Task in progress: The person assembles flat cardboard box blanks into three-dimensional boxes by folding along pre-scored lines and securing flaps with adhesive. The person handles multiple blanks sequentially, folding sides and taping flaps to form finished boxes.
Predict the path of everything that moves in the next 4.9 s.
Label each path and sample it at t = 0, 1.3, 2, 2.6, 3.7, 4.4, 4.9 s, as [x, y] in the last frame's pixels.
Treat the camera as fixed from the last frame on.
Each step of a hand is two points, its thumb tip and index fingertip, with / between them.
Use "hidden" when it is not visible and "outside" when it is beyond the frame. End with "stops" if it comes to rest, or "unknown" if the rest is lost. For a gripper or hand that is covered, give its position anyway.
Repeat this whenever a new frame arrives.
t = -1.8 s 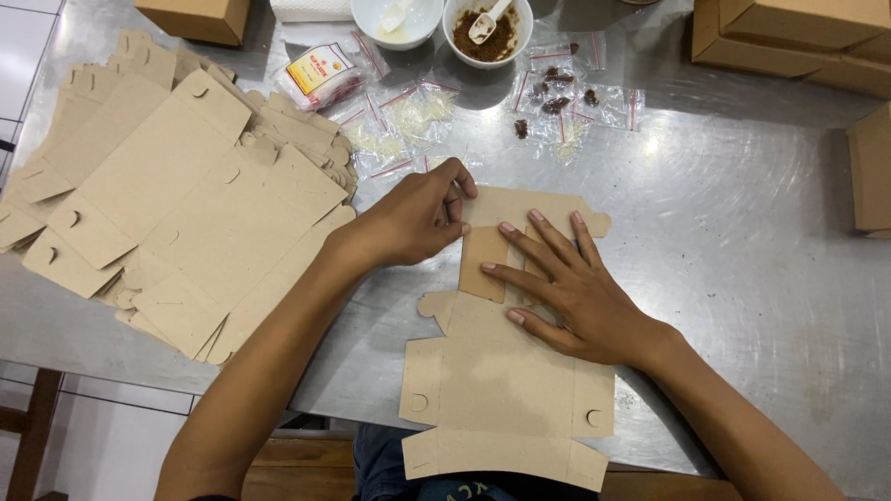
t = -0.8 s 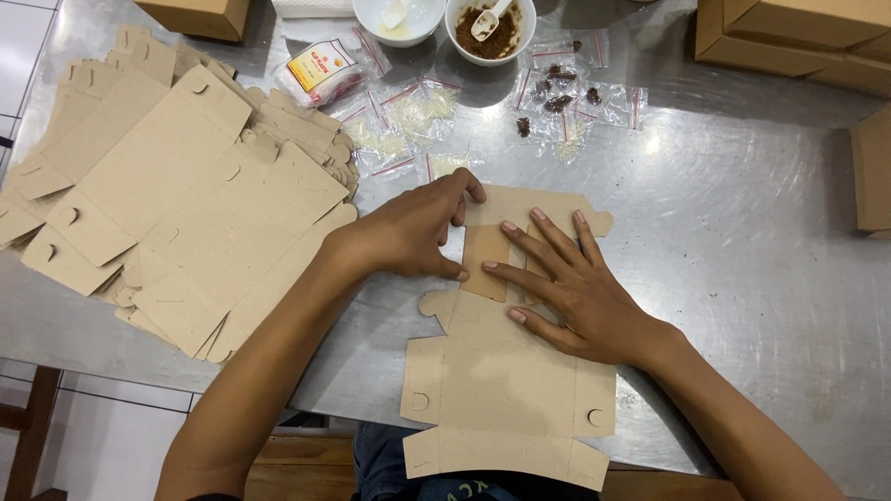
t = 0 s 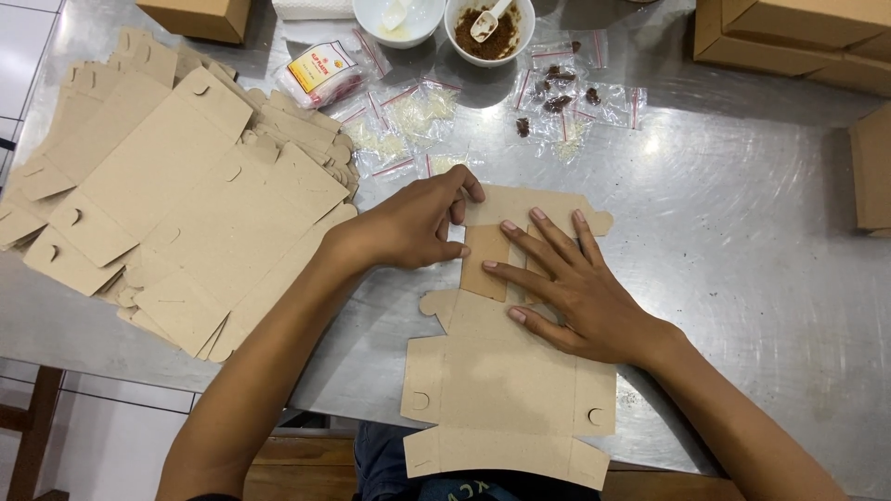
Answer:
flat brown cardboard box blank: [512, 327] [512, 328] [513, 327] [514, 329] [585, 322] [656, 105] [557, 236]
left hand: [457, 252]/[474, 201] [457, 253]/[470, 208] [457, 288]/[471, 224] [460, 237]/[466, 204] [519, 254]/[476, 190] [475, 38]/[506, 73] [455, 308]/[481, 307]
right hand: [511, 314]/[483, 272] [510, 313]/[483, 270] [511, 314]/[484, 272] [518, 311]/[492, 259] [654, 239]/[615, 191] outside [640, 299]/[625, 310]

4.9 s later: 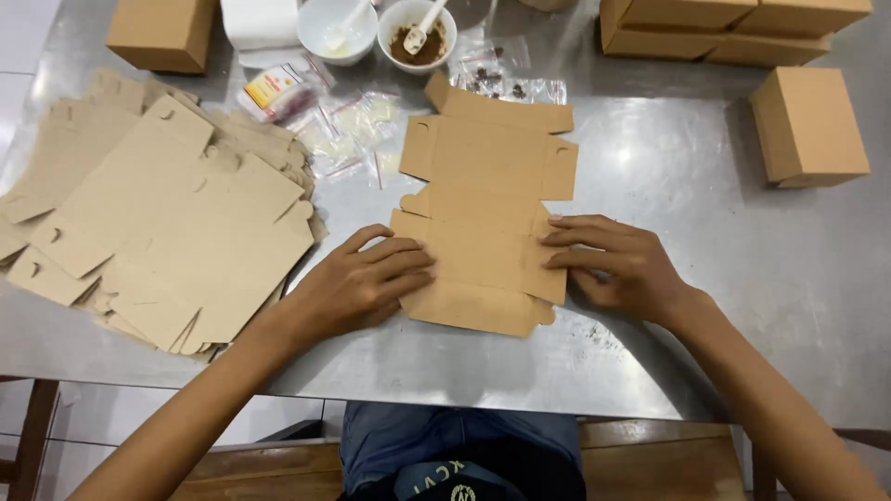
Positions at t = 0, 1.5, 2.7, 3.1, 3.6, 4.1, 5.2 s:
left hand: [403, 282]/[425, 276] [480, 289]/[500, 246] [494, 295]/[495, 247] [495, 300]/[498, 248] [503, 303]/[500, 245] stops
right hand: [565, 255]/[552, 265] [524, 240]/[517, 197] [520, 262]/[517, 183] [528, 239]/[518, 180] [514, 255]/[516, 182] [513, 284]/[514, 189] [525, 234]/[517, 186]

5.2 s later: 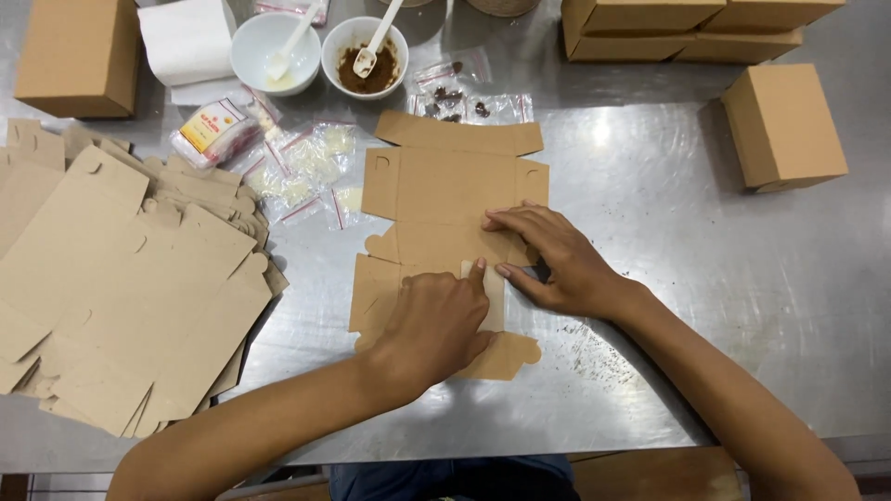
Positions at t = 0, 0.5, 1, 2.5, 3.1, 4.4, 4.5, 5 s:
left hand: [484, 342]/[475, 273] [484, 340]/[476, 273] [481, 336]/[475, 271] [467, 314]/[464, 287] [347, 317]/[350, 249] [393, 268]/[398, 232] [394, 269]/[399, 233] [396, 316]/[413, 243]
right hand: [500, 267]/[487, 217] [492, 308]/[486, 224] [493, 335]/[482, 227] [493, 288]/[478, 237] [483, 310]/[462, 240] [478, 303]/[430, 279] stops

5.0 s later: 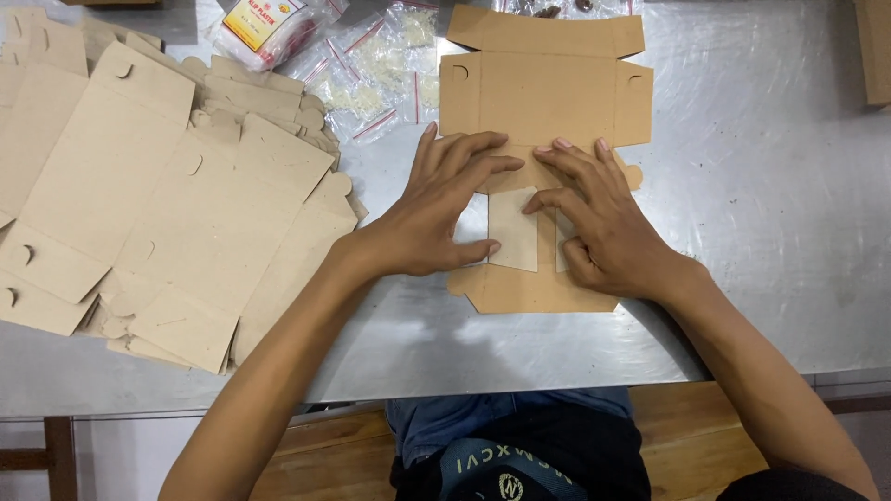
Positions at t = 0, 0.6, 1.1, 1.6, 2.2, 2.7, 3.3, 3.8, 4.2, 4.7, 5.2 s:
flat brown cardboard box blank: [544, 164] [546, 163] [546, 163] [544, 163] [548, 166] [551, 164] [552, 166] [551, 168] [552, 168] [551, 171] [560, 176]
left hand: [495, 250]/[521, 168] [494, 257]/[526, 162] [490, 232]/[526, 154] [487, 198]/[513, 157] [499, 254]/[523, 170] [493, 220]/[520, 164] [495, 198]/[515, 166] [496, 241]/[519, 171] [499, 257]/[522, 176] [496, 227]/[516, 174] [488, 208]/[520, 186]
right hand: [586, 234]/[533, 208] [587, 232]/[534, 206] [585, 231]/[535, 207] [585, 233]/[535, 207] [587, 230]/[536, 208] [584, 231]/[536, 208] [585, 230]/[538, 210] [588, 230]/[540, 207] [586, 228]/[539, 207] [605, 223]/[554, 188] [619, 234]/[589, 226]

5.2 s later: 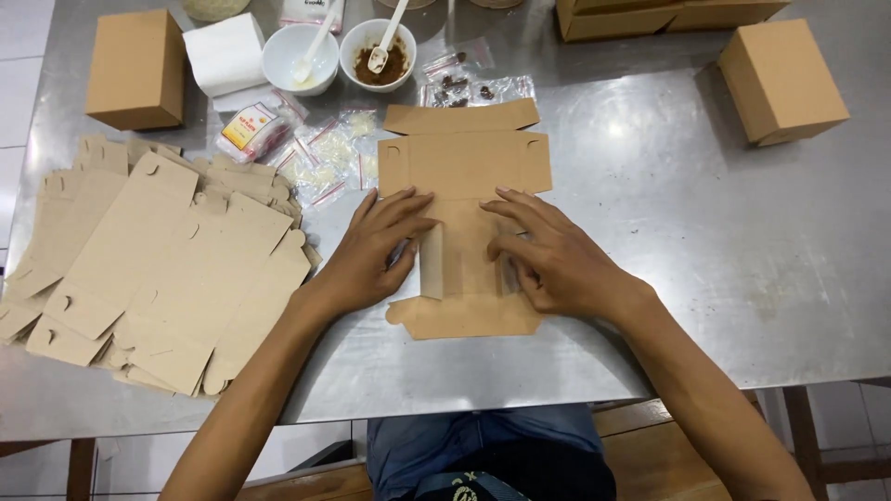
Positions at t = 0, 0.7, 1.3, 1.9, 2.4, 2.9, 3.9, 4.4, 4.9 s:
flat brown cardboard box blank: [465, 218] [455, 292] [457, 231] [477, 271] [453, 267] [449, 267] [432, 268] [422, 267] [424, 262]
left hand: [412, 248]/[437, 229] [334, 214]/[324, 240] [433, 140]/[406, 115] [462, 204]/[471, 190] [473, 229]/[478, 171] [529, 276]/[486, 192] [520, 306]/[490, 194] [507, 302]/[500, 208] [503, 324]/[502, 203]
right hand: [523, 263]/[492, 257] [602, 310]/[591, 209] [549, 277]/[560, 277] [554, 328]/[557, 313] [580, 268]/[578, 262] [556, 240]/[579, 212] [548, 284]/[531, 275] [514, 320]/[501, 300] [505, 300]/[520, 212]

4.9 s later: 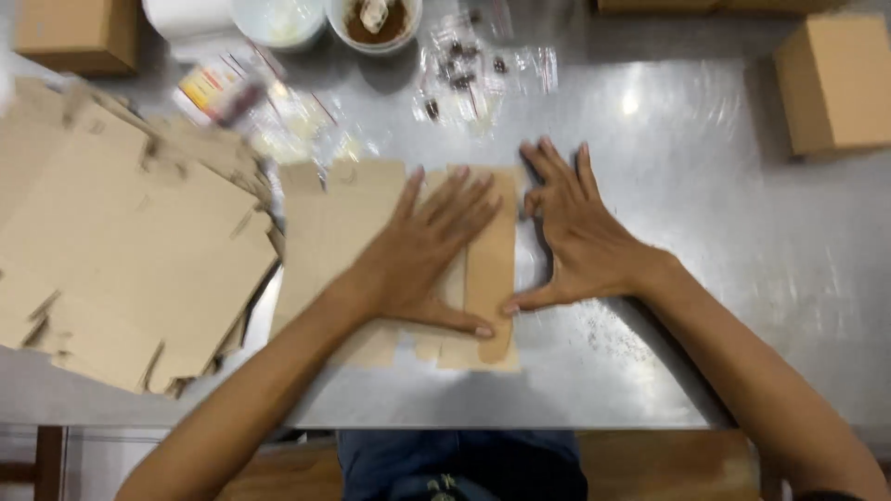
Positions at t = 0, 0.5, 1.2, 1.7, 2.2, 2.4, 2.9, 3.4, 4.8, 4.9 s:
left hand: [489, 341]/[503, 203] [498, 297]/[502, 198] [498, 301]/[503, 204] [499, 309]/[504, 205] [495, 329]/[503, 205] [496, 328]/[504, 205] [496, 328]/[504, 205] [495, 338]/[505, 205] stops
right hand: [495, 316]/[523, 217] [498, 262]/[539, 207] [506, 218]/[535, 191] [495, 305]/[512, 184] [492, 288]/[521, 205] [497, 252]/[528, 207] [509, 229]/[531, 214] [492, 311]/[523, 215] [512, 228]/[524, 201] [512, 232]/[524, 200]

